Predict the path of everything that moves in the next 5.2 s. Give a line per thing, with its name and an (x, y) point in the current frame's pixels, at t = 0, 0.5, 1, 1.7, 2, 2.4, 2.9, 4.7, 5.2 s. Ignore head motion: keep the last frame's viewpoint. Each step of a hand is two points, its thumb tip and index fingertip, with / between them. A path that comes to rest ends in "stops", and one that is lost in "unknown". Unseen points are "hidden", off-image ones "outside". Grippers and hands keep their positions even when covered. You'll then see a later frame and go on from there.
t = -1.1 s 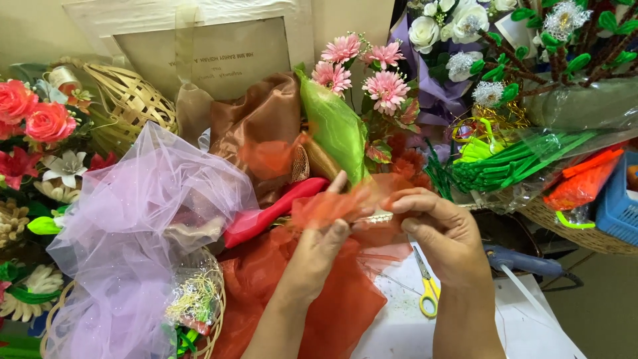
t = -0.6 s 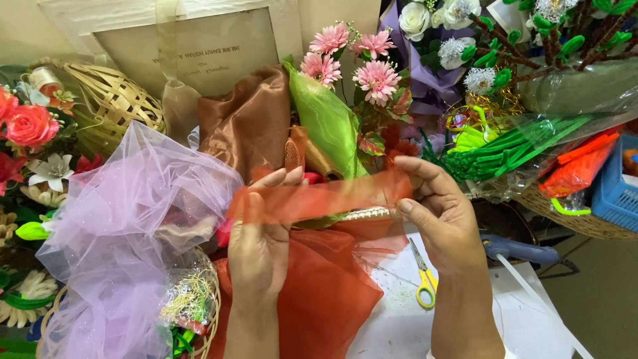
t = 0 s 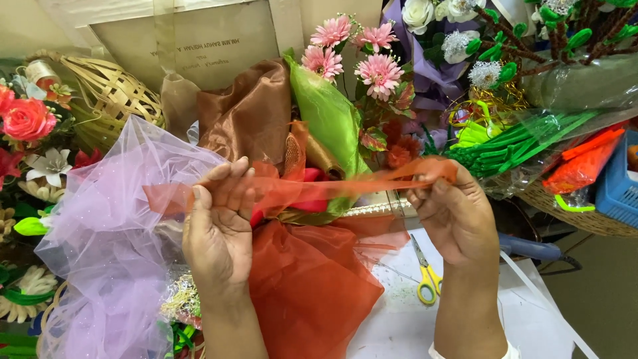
sheer orange ribbon strip: (314, 189) (317, 183) (325, 189) (306, 164) (305, 163) (324, 208) (320, 216) (307, 228) (305, 223)
left hand: (200, 188)/(225, 170) (179, 185)/(194, 162) (167, 189)/(173, 165) (156, 192)/(159, 165) (158, 191)/(156, 165) (133, 203)/(83, 217) (388, 259)/(396, 247) unknown
right hand: (436, 183)/(431, 180) (460, 175)/(451, 173) (469, 191)/(465, 184) (456, 162)/(439, 151) (445, 158)/(446, 150) (451, 171)/(435, 158) (395, 199)/(399, 175) (332, 260)/(327, 256) (324, 253)/(319, 251)

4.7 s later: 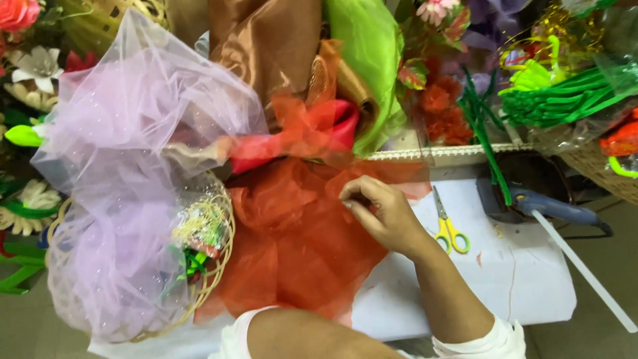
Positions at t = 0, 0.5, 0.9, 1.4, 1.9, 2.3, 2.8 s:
sheer orange ribbon strip: (324, 165) (318, 160) (318, 160) (336, 183) (349, 206) (340, 204) (294, 204)
right hand: (347, 201)/(343, 196) (335, 195)/(330, 192) (335, 198)/(330, 193) (355, 199)/(344, 179) (358, 233)/(356, 208) (367, 247)/(364, 226) (388, 260)/(383, 247)

